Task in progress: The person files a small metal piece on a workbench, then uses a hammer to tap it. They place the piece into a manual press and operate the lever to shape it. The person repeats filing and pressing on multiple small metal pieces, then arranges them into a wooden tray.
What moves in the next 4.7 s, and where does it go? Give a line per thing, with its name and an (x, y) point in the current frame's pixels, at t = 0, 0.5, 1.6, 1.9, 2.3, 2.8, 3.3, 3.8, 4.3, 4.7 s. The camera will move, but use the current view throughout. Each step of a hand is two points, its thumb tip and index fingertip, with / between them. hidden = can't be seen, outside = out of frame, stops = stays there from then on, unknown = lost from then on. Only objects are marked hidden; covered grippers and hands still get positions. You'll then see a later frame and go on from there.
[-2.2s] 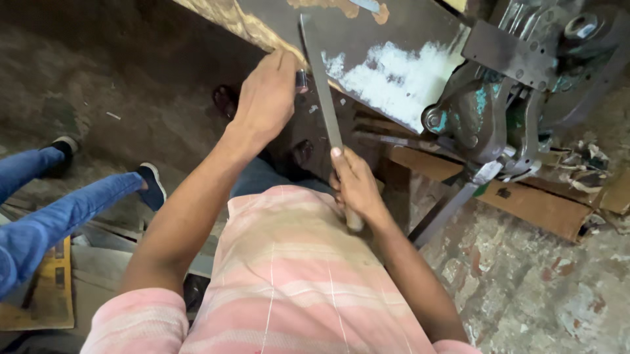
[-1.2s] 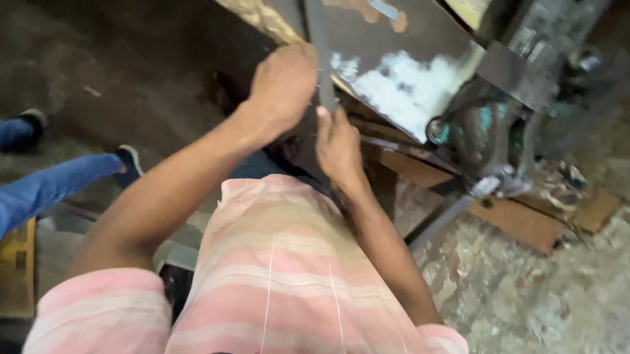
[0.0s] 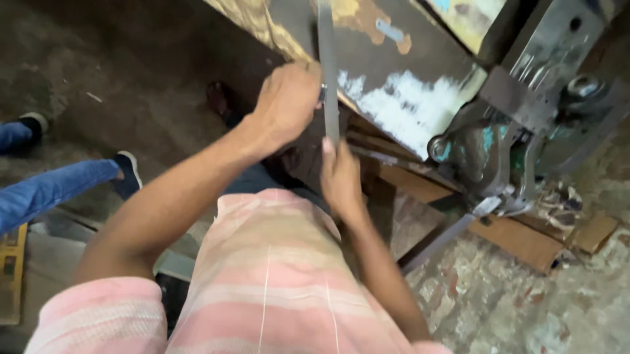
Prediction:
flat metal file with wooden handle: (330, 98) (339, 77) (342, 136) (326, 65) (334, 76) (340, 71) (339, 97) (341, 127) (344, 144) (344, 130)
small dark bent metal strip: (321, 93) (326, 84) (322, 71) (313, 74) (320, 84) (323, 80) (320, 73) (315, 78) (319, 74) (309, 81)
left hand: (313, 92)/(311, 73) (314, 92)/(315, 73) (313, 75)/(317, 60) (309, 76)/(307, 64) (319, 93)/(314, 77) (321, 85)/(322, 74) (320, 83)/(321, 66) (314, 82)/(307, 69) (308, 77)/(308, 67) (308, 83)/(302, 72)
right hand: (326, 139)/(328, 141) (335, 122)/(336, 131) (340, 149)/(332, 158) (331, 109)/(337, 125) (335, 121)/(338, 135) (348, 116)/(343, 131) (343, 145)/(337, 157) (339, 157)/(328, 169) (341, 162)/(332, 171) (336, 149)/(326, 163)

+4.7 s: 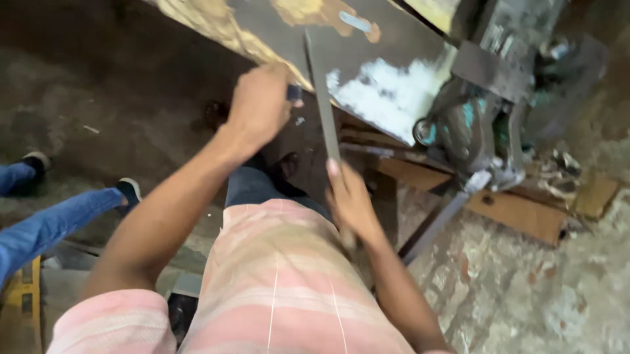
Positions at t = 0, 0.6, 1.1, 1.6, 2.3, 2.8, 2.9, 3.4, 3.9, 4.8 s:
flat metal file with wooden handle: (331, 136) (314, 104) (306, 85) (296, 79) (311, 135) (308, 145) (299, 105) (295, 81) (298, 87) (282, 89)
small dark bent metal strip: (293, 92) (299, 94) (293, 88) (285, 87) (281, 78) (285, 89) (285, 91) (287, 89) (281, 85) (271, 91)
left hand: (293, 95)/(286, 84) (292, 94)/(289, 83) (284, 90)/(283, 79) (280, 95)/(277, 82) (280, 84)/(277, 70) (281, 96)/(279, 85) (281, 95)/(277, 83) (287, 96)/(277, 82) (282, 90)/(279, 75) (271, 101)/(265, 84)
right hand: (324, 154)/(317, 168) (318, 141)/(320, 149) (307, 122)/(313, 133) (302, 116)/(305, 118) (312, 155)/(303, 169) (313, 163)/(308, 165) (304, 139)/(309, 143) (298, 118)/(301, 123) (314, 128)/(315, 138) (302, 124)/(302, 148)

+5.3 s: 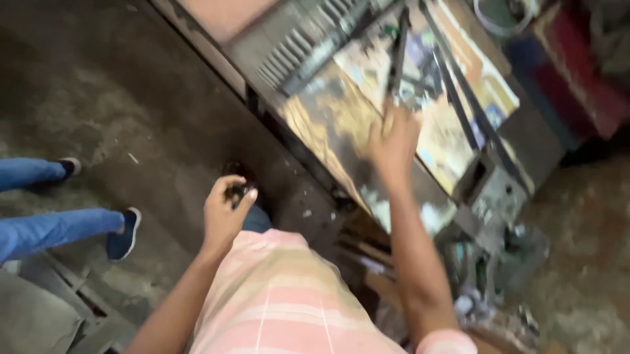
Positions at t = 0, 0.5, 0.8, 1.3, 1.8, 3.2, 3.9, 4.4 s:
flat metal file with wooden handle: (394, 84) (391, 63) stops
small dark bent metal strip: (239, 192) outside outside outside hidden outside outside outside
left hand: (252, 194)/(243, 183) (142, 3)/outside outside outside outside (204, 0)/outside outside outside
right hand: (373, 121)/(382, 107) (148, 11)/outside outside outside outside (228, 6)/outside (236, 0)/outside outside

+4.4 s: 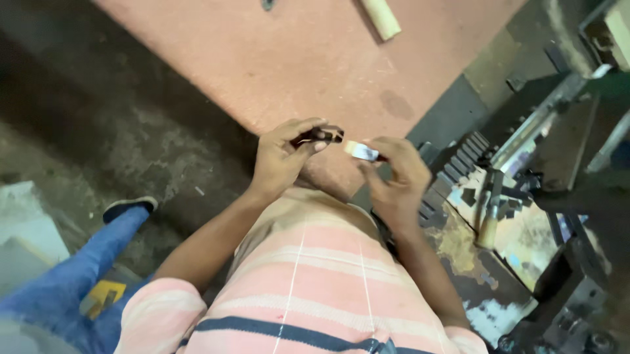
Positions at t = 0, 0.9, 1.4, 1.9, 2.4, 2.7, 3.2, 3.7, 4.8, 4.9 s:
small dark bent metal strip: (320, 136) (323, 143) (339, 142) (400, 197) (602, 276) (589, 273) (570, 271) (576, 270) (421, 167) (427, 162)
small wooden block with white label: (361, 150) (336, 147) (336, 151) (407, 229) (454, 238) stops
left hand: (322, 149)/(324, 127) (331, 160)/(331, 121) (336, 154)/(337, 126) (389, 205)/(386, 197) (575, 284)/(592, 284) (570, 273)/(588, 280) (561, 264)/(570, 276) (573, 266)/(585, 276) (413, 173)/(418, 155) (421, 169)/(427, 153)
right hand: (360, 161)/(367, 146) (340, 153)/(348, 139) (337, 157)/(347, 148) (418, 228)/(432, 226) (483, 313)/(499, 322) outside outside outside (425, 171)/(445, 152) (431, 175)/(444, 160)

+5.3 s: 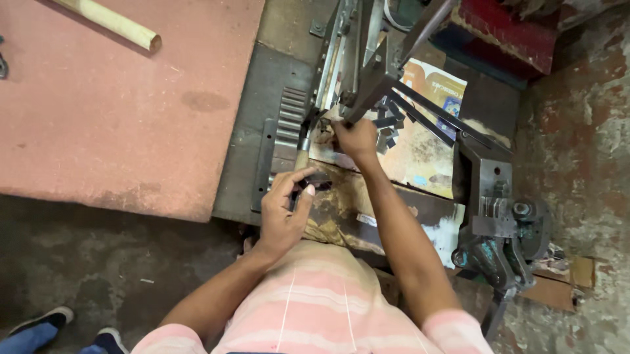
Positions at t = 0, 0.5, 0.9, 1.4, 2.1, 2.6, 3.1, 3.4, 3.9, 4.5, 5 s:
small dark bent metal strip: (314, 185) (310, 184) (359, 190) (384, 202) (385, 213) (383, 214) (377, 215) (384, 224) (372, 251) (130, 234) (72, 223)
small wooden block with white label: (366, 219) (366, 219) (377, 207) (390, 213) (386, 216) (387, 211) (378, 210) (385, 220) (370, 246) (138, 226) (78, 217)
hammer with wooden handle: (93, 12) (93, 12) (93, 12) (93, 12) (93, 12) (93, 12) (93, 12) (93, 12) (93, 12) (93, 12) (103, 61)
left hand: (310, 186)/(311, 169) (309, 192)/(307, 172) (352, 200)/(354, 183) (369, 214)/(383, 199) (381, 214)/(383, 194) (378, 213)/(384, 192) (378, 217)/(377, 198) (387, 226)/(386, 205) (358, 251)/(355, 219) (155, 231)/(129, 224) (95, 219)/(70, 222)
right hand: (339, 121)/(341, 123) (375, 121)/(382, 121) (380, 213)/(387, 201) (392, 218)/(407, 207) (393, 222)/(397, 203) (389, 222)/(401, 203) (387, 219)/(398, 209) (387, 221)/(395, 213) (371, 241)/(376, 228) (188, 167)/(183, 153) (149, 80)/(161, 70)

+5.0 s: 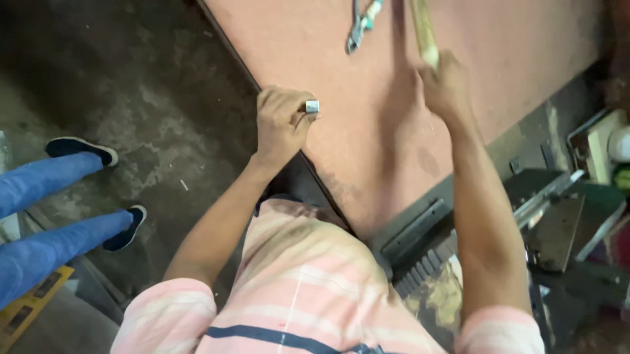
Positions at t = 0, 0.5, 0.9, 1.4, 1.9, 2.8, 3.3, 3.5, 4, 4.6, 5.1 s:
small dark bent metal strip: (305, 106) (301, 117) (298, 117) (300, 121) (302, 123) (304, 123) (302, 120) (302, 117) (379, 154) (417, 165) (472, 272)
small wooden block with white label: (312, 106) (310, 115) (304, 115) (307, 119) (308, 121) (310, 122) (308, 119) (309, 116) (374, 154) (422, 170) (472, 269)
hammer with wooden handle: (424, 34) (388, 136) (350, 148) (352, 152) (352, 149) (356, 148) (349, 149) (377, 148) (417, 85) stops
left hand: (315, 116)/(310, 106) (317, 118)/(307, 106) (310, 120)/(303, 110) (310, 122)/(304, 112) (309, 124)/(305, 115) (313, 124)/(309, 114) (310, 123)/(307, 114) (311, 118)/(307, 110) (360, 141)/(376, 138) (421, 179)/(422, 155) (472, 273)/(490, 261)
right hand: (418, 65)/(429, 66) (367, 135)/(377, 120) (343, 144)/(351, 147) (338, 146)/(347, 143) (339, 145)/(349, 140) (341, 144)/(350, 136) (341, 148)/(352, 143) (361, 131)/(364, 140) (365, 173)/(390, 126) (410, 177)/(445, 158) (457, 265)/(488, 267)

